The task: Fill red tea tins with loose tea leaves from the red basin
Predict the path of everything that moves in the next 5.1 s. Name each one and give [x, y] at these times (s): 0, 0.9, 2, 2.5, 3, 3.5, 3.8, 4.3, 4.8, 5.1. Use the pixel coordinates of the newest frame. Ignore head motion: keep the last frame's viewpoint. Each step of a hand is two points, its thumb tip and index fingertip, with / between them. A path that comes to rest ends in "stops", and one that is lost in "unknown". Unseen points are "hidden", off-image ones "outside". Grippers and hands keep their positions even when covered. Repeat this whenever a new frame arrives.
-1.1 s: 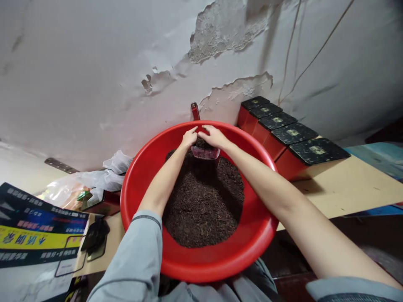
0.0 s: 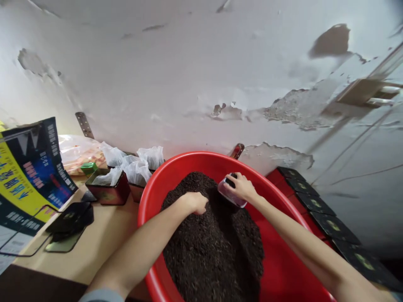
red rectangular tea tin: [230, 195] [229, 191] [235, 190] [235, 190] [235, 190] [233, 189] [232, 192] [239, 198] [243, 225] [252, 242]
clear plastic liner bag: [232, 192] [231, 188] [236, 186] [236, 186] [236, 186] [233, 187] [232, 188] [236, 191] [231, 212] [232, 210]
left hand: [204, 211]/[206, 205] [204, 214]/[204, 206] [195, 203]/[195, 196] [194, 203]/[195, 195] [194, 203]/[195, 196] [194, 202]/[195, 194] [193, 202]/[193, 194] [193, 200]/[192, 193] [230, 204]/[221, 213] [230, 197]/[225, 195]
right hand: [226, 183]/[226, 176] [224, 182]/[224, 173] [244, 185]/[236, 176] [240, 169]/[247, 176] [251, 169]/[242, 166] [231, 178]/[231, 171] [227, 184]/[229, 171] [234, 203]/[240, 172] [244, 202]/[240, 191] [244, 210]/[246, 213]

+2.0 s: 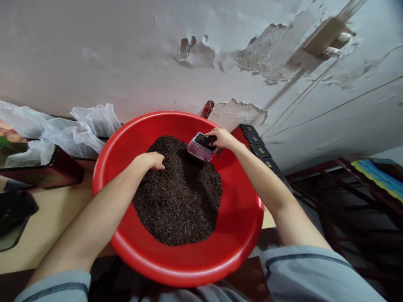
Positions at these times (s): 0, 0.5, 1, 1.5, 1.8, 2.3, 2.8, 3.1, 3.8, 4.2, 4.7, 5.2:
red rectangular tea tin: [201, 149] [202, 150] [202, 150] [200, 149] [199, 152] [205, 156] [207, 180] [214, 192] [214, 192] [214, 192] [214, 192] [202, 193]
clear plastic liner bag: [203, 146] [203, 145] [203, 145] [200, 147] [200, 148] [202, 150] [198, 170] [199, 168] [205, 158] [202, 166] [193, 166] [184, 166]
left hand: [164, 168]/[164, 162] [163, 168]/[164, 160] [163, 168]/[164, 161] [163, 167]/[164, 159] [161, 168]/[161, 159] [162, 166]/[160, 159] [196, 163]/[189, 173] [196, 157]/[192, 155] [179, 148]/[181, 129] [201, 165]/[204, 162] [207, 186]/[210, 175] [194, 192]/[188, 153]
right hand: [209, 144]/[203, 136] [206, 129]/[213, 135] [216, 128]/[208, 126] [198, 139]/[199, 132] [194, 145]/[196, 132] [201, 161]/[206, 131] [209, 159]/[206, 149] [209, 166]/[210, 168] [238, 161]/[238, 146] [202, 180]/[191, 161] [191, 168]/[184, 154] [190, 165]/[188, 160]

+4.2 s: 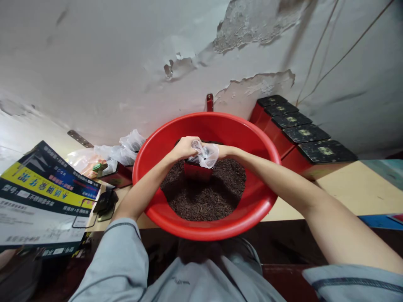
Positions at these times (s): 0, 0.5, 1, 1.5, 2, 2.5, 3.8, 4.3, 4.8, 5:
red rectangular tea tin: [198, 169] [198, 169] [192, 172] [191, 171] [188, 175] [201, 176] hidden [170, 180] [181, 182] [188, 172]
clear plastic liner bag: [205, 154] [198, 156] [191, 158] [200, 153] [203, 157] [202, 154] hidden [174, 151] [189, 152] [189, 150]
left hand: [198, 152]/[202, 149] [202, 167]/[207, 159] [198, 176]/[192, 146] [203, 166]/[198, 149] [196, 158]/[203, 155] [205, 172]/[205, 165] [186, 168]/[180, 155] [178, 166]/[174, 138] unknown
right hand: [202, 164]/[193, 152] [196, 158]/[189, 148] [191, 154]/[190, 152] [192, 153]/[194, 153] [201, 170]/[194, 150] [196, 156]/[194, 153] unknown

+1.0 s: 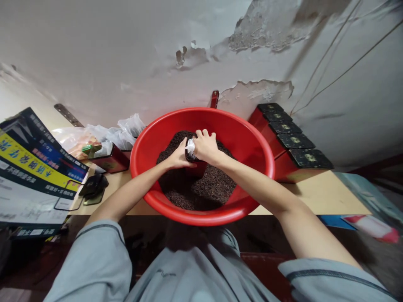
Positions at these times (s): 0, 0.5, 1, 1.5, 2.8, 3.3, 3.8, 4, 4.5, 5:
red rectangular tea tin: [196, 161] [195, 160] [193, 163] [203, 167] hidden [178, 164] [192, 167] [194, 160] [194, 168] [203, 176]
clear plastic liner bag: [191, 149] [202, 146] [204, 150] [204, 146] hidden [178, 140] [194, 142] [192, 141] [189, 161] [206, 169]
left hand: [198, 167]/[194, 138] [204, 158]/[201, 141] [200, 149]/[206, 147] [207, 163]/[208, 157] [189, 157]/[183, 145] [185, 153]/[180, 126] unknown
right hand: [193, 146]/[192, 143] [196, 144]/[198, 144] [202, 162]/[196, 142] [197, 148]/[195, 146] unknown

